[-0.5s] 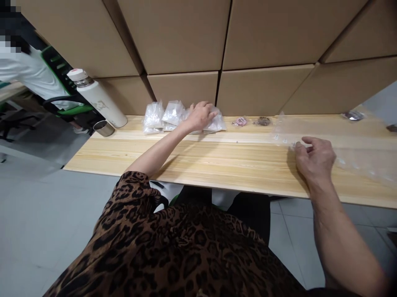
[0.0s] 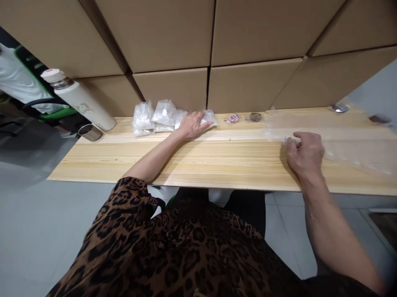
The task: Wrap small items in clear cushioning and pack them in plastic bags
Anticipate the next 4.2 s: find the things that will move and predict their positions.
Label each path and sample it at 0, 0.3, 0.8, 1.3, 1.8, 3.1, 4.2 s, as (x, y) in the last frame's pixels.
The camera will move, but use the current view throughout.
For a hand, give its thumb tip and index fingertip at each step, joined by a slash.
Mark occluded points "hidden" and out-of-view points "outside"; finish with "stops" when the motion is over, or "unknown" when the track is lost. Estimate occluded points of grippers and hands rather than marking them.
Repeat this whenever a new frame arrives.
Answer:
clear air-column cushioning sheet: (326, 142) (330, 141) (331, 144) (278, 159) (239, 173) (219, 153) (217, 158)
pink item in clear packet: (232, 119) (232, 119) (232, 119) (232, 119) (232, 119) (265, 109) (211, 167)
left hand: (210, 122)/(204, 115) (212, 122)/(206, 106) (237, 158)/(244, 139) (233, 147)/(235, 153) (208, 168)/(209, 160) (180, 158)/(172, 142) (214, 163)/(214, 161)
right hand: (290, 141)/(291, 134) (288, 142)/(286, 143) (295, 150)/(291, 153) (257, 179)/(249, 179) (223, 159)/(219, 161) (262, 110)/(268, 105) (256, 123)/(253, 120)

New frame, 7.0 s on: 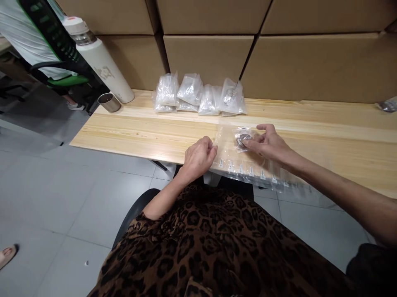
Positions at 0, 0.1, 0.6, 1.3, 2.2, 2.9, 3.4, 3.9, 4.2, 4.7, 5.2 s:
clear air-column cushioning sheet: (264, 161) (264, 161) (267, 157) (263, 162) (263, 158) (277, 159) (277, 162) (290, 161) (283, 160) (285, 151) (272, 136)
left hand: (215, 147)/(211, 151) (216, 148)/(211, 152) (217, 150)/(210, 154) (241, 142)/(234, 142) (219, 141)/(219, 138) (270, 128)/(264, 139) (265, 146)/(268, 144) (258, 138)/(258, 125) (273, 140)/(263, 127) (283, 126)/(280, 131) (265, 122)/(265, 125)
right hand: (241, 142)/(253, 129) (241, 142)/(253, 130) (242, 143)/(255, 138) (233, 136)/(251, 143) (239, 139)/(255, 136) (244, 137)/(260, 131) (276, 132)/(273, 127) unknown

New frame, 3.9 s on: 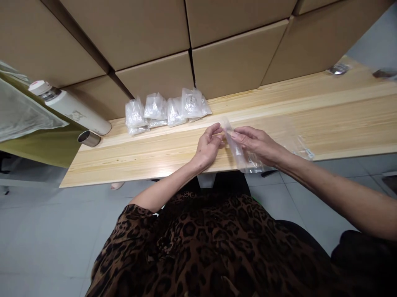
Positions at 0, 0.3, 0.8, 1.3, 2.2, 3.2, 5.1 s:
clear air-column cushioning sheet: (257, 148) (252, 149) (248, 141) (234, 130) (219, 132) (200, 130) (208, 124)
left hand: (223, 135)/(221, 124) (237, 133)/(227, 123) (237, 119)/(237, 124) (224, 120)/(224, 122) (218, 121)/(220, 120) (196, 120)/(198, 123) (199, 111)/(202, 119)

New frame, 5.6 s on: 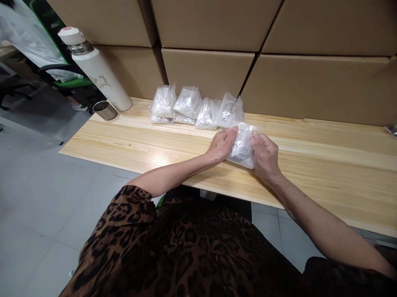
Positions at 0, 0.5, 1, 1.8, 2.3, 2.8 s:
clear air-column cushioning sheet: (243, 145) (260, 119) (255, 119) (261, 120) (254, 121) (250, 137)
left hand: (240, 126)/(241, 139) (248, 141)/(253, 142) (256, 144)/(260, 133) (164, 98)/(153, 98) (160, 95)/(154, 98) (168, 96)/(163, 100)
right hand: (251, 134)/(253, 148) (267, 104)/(273, 118) (257, 118)/(259, 120) (271, 111)/(269, 103) (257, 120)/(254, 119) (216, 132)/(218, 112)

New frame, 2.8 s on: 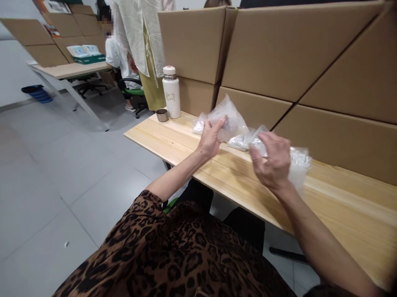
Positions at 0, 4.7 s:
clear cushioning bundle: (226, 118) (333, 187)
left hand: (223, 114)/(218, 116) (211, 150)/(206, 139)
right hand: (252, 147)/(257, 134) (344, 144)/(346, 149)

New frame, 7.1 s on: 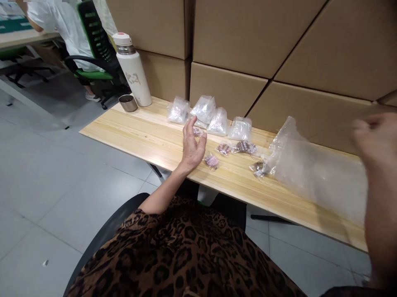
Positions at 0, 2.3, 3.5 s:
clear cushioning bundle: (240, 129) (291, 160) hidden
clear cushioning bundle: (218, 121) (218, 121) (273, 103)
left hand: (205, 134)/(196, 116) (200, 136)/(194, 122) (225, 116)/(227, 111)

